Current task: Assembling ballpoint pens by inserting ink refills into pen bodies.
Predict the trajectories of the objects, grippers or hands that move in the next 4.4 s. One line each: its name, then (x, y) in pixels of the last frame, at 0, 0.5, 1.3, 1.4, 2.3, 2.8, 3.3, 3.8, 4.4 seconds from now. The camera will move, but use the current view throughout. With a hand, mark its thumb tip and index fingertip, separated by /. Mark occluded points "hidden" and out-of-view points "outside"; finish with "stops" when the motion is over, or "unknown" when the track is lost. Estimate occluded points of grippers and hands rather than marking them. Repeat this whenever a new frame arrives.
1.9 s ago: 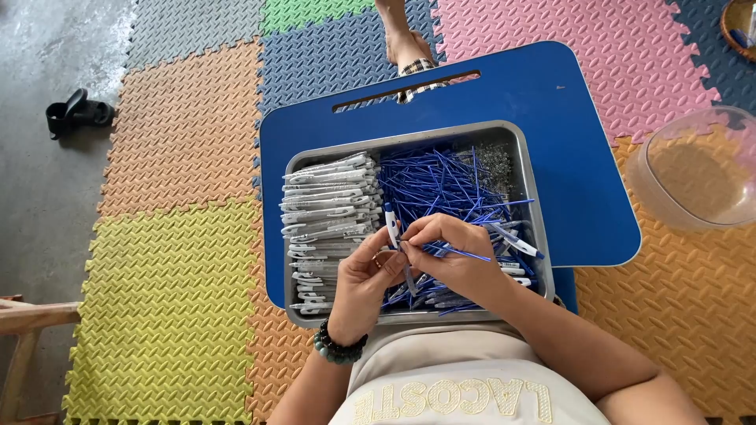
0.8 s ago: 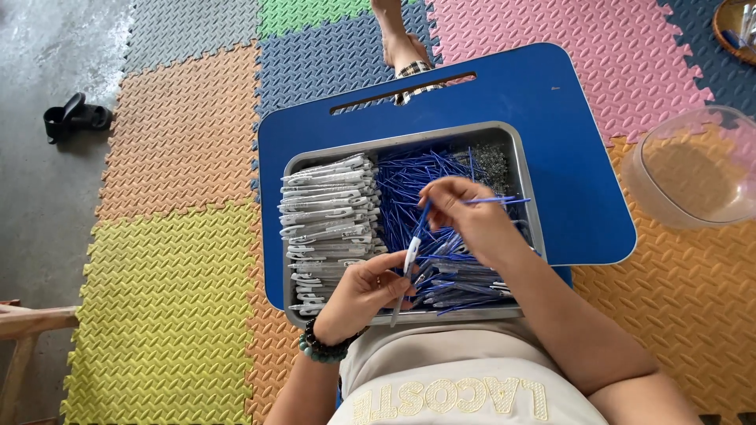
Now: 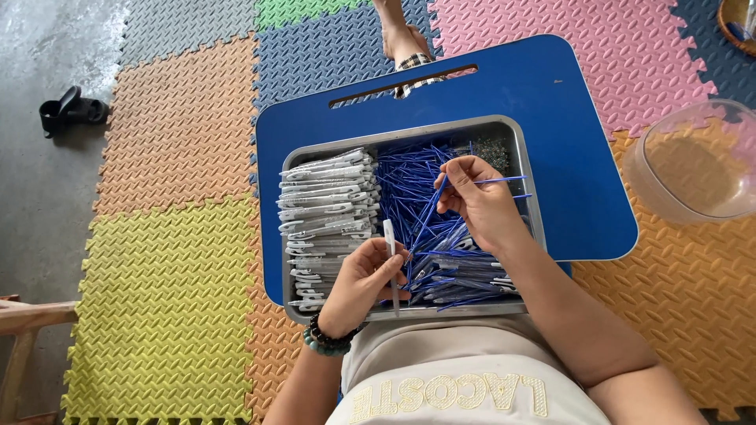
white and clear pen body: (392, 267) (371, 267) hidden hidden hidden hidden hidden hidden hidden
white and clear pen body: (507, 238) (507, 238) (507, 238) (507, 238) (514, 237) (507, 241) (508, 244) (521, 209) (466, 241)
thin blue ink refill: (487, 181) (455, 214) (528, 165) (525, 168) (537, 229) (543, 261) (576, 258) (622, 255) (553, 267)
left hand: (398, 257)/(402, 245) (381, 260)/(381, 247) (323, 201)/(329, 188) (324, 199)/(330, 185) (352, 205)/(341, 175) (353, 207)/(341, 175) (241, 164)/(262, 138) (266, 169)/(278, 147) (304, 178)/(274, 142)
right hand: (453, 163)/(444, 169) (413, 221)/(422, 202) (500, 140)/(500, 149) (496, 143)/(499, 151) (525, 249)/(533, 239) (518, 262)/(529, 242) (512, 263)/(525, 258) (547, 231)/(562, 225) (490, 255)/(495, 241)

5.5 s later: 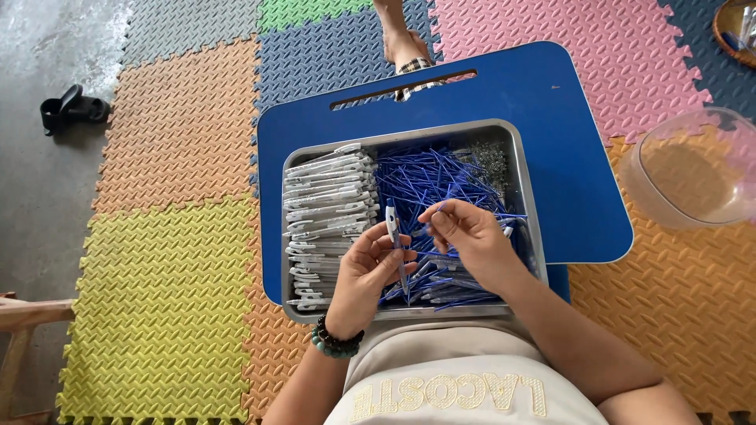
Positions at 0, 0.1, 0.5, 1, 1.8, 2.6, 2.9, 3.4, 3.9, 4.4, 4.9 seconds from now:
white and clear pen body: (397, 248) (398, 247) (407, 251) (407, 251) (419, 263) (395, 278) (400, 274) (389, 276) (376, 281) (319, 260) hidden
thin blue ink refill: (455, 215) (449, 212) (455, 239) (456, 250) (465, 208) (455, 204) hidden hidden hidden hidden hidden
thin blue ink refill: hidden hidden hidden hidden hidden hidden hidden hidden (418, 238) (525, 109) hidden
left hand: (399, 252)/(394, 222) (401, 253)/(398, 223) (408, 258)/(407, 230) (412, 258)/(408, 231) (421, 268)/(421, 241) (395, 281)/(403, 258) (400, 273)/(400, 237) (390, 261)/(399, 262) (376, 263)/(388, 264) (321, 266)/(331, 249) (333, 289)/(338, 275)
right hand: (437, 216)/(423, 219) (431, 224)/(420, 224) (414, 246)/(416, 239) (416, 246)/(420, 245) (425, 219)/(422, 214) (424, 219)/(429, 201) (430, 221)/(415, 214) (429, 219)/(405, 231) (433, 215)/(419, 221) (488, 147)/(475, 153) (499, 209)/(506, 209)

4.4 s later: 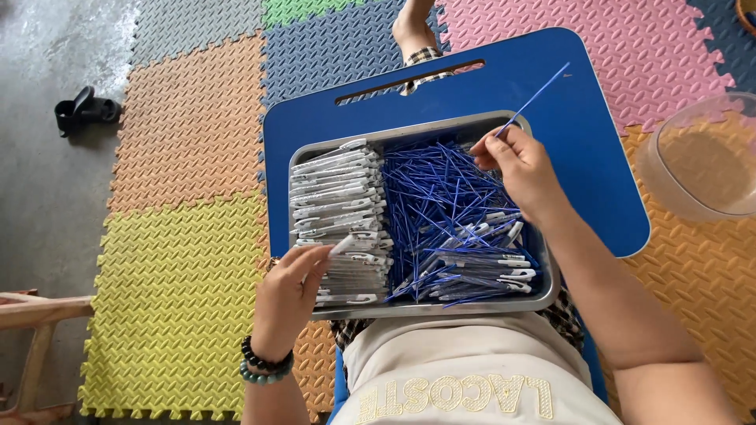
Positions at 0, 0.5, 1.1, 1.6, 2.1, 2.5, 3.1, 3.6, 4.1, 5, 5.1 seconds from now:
white and clear pen body: hidden hidden hidden hidden (445, 229) (447, 217) (401, 248) (419, 254) (419, 253) stops
thin blue ink refill: (528, 103) hidden hidden hidden (466, 215) (495, 221) (492, 201) (466, 229) (461, 236) (457, 260) (474, 232)
left hand: (323, 266)/(333, 249) (336, 288)/(341, 274) (414, 261)/(415, 260) (417, 272)/(409, 270) (422, 250)/(421, 245) (405, 234)/(410, 219) (388, 229)/(392, 201) (413, 252)/(412, 216) (412, 249)/(409, 217) (416, 245)/(410, 214) (410, 246)/(408, 216)
right hand: (491, 142)/(478, 148) (503, 205)/(510, 205) (478, 210)/(484, 207) (470, 227)/(466, 220) (464, 228)/(470, 222) (470, 221)/(487, 216) (470, 215)/(466, 214) (430, 239)/(431, 234) (425, 240)/(431, 237) (421, 247)/(424, 249) (433, 232)/(438, 222)

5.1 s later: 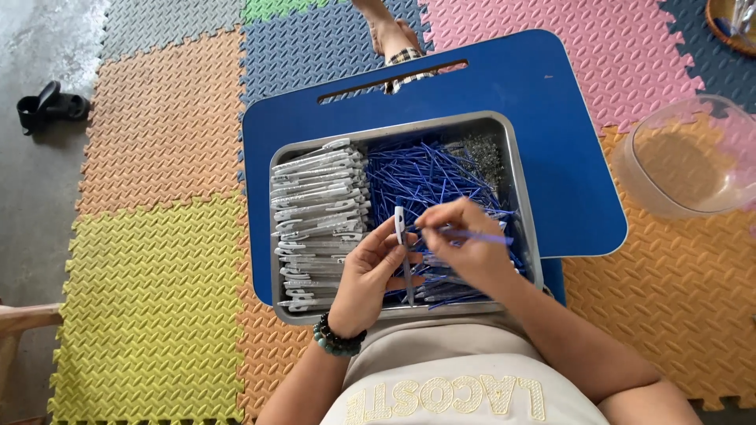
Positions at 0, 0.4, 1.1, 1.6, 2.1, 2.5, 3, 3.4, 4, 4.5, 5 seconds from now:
white and clear pen body: (405, 254) (407, 272) (380, 279) (371, 287) (364, 290) (358, 279) (301, 255) hidden hidden hidden hidden
thin blue ink refill: (467, 234) (469, 210) hidden hidden hidden hidden hidden hidden hidden hidden hidden
thin blue ink refill: hidden hidden hidden (406, 229) (418, 221) (418, 225) (492, 154) (507, 145) hidden hidden (505, 225)
left hand: (402, 248)/(400, 217) (407, 266)/(415, 233) (378, 267)/(386, 243) (374, 257)/(385, 250) (372, 260)/(382, 255) (367, 251)/(377, 251) (308, 255)/(314, 237) (335, 285)/(344, 274) (357, 266)/(357, 258) (379, 264)/(383, 253) (397, 268)/(397, 257)
right hand: (425, 233)/(431, 224) (422, 214)/(418, 219) (417, 211)/(418, 169) (413, 228)/(398, 234) (426, 214)/(417, 214) (427, 212)/(423, 216) (501, 144)/(497, 147) (501, 153)/(497, 149) (501, 222)/(484, 203) (515, 226)/(489, 213) (498, 237)/(498, 229)

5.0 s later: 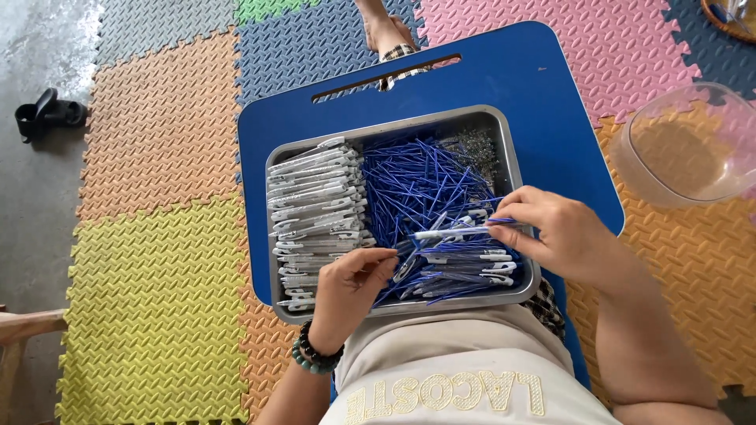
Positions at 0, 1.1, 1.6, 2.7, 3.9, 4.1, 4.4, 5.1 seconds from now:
white and clear pen body: (463, 231) (408, 262) (407, 260) (407, 259) (417, 252) (411, 254) (407, 248) (388, 268)
thin blue ink refill: (501, 221) (449, 241) (453, 250) (445, 242) (509, 194) (505, 177) hidden hidden
left hand: (394, 267)/(394, 256) (411, 270)/(406, 230) (412, 270)/(406, 231) (411, 258)/(403, 228) (418, 260)/(426, 237) (409, 255)/(417, 230) (406, 253)/(411, 228) (382, 247)/(399, 249)
right hand: (495, 233)/(495, 225) (419, 256)/(423, 248) (416, 267)/(420, 253) (408, 247)/(409, 239) (481, 168)/(467, 169) (459, 169)/(453, 173) (416, 200)/(424, 177) (421, 224)/(396, 226)

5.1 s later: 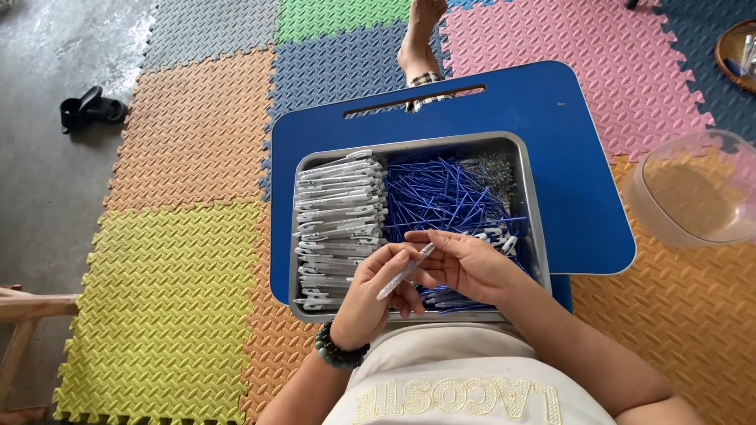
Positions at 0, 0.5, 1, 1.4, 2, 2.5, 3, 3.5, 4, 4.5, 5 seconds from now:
white and clear pen body: (405, 272) (382, 278) (335, 255) (338, 239) hidden hidden hidden hidden hidden hidden hidden
white and clear pen body: hidden hidden (436, 264) (436, 264) (436, 264) (456, 248) (399, 243) (417, 264) (422, 267) (422, 265) (419, 275)
thin blue ink refill: hidden (428, 237) (485, 194) (527, 151) (463, 232) (501, 229) (460, 247) (458, 236) (463, 257) (461, 282) (480, 225)
left hand: (401, 251)/(417, 255) (381, 255)/(390, 262) (329, 239)/(326, 208) (333, 243)/(341, 235) (329, 244)/(344, 235) (373, 258)/(383, 236) (397, 244)/(401, 226) (417, 265)/(418, 234) (421, 270)/(424, 239) stops
right hand: (438, 235)/(413, 235) (442, 224)/(419, 228) (494, 187)/(481, 191) (524, 147)/(520, 153) (471, 235)/(463, 229) (490, 239)/(490, 233) (443, 258)/(436, 260) (443, 244)/(443, 242) (429, 266)/(433, 259) (424, 264)/(428, 264) (442, 230)/(432, 220)

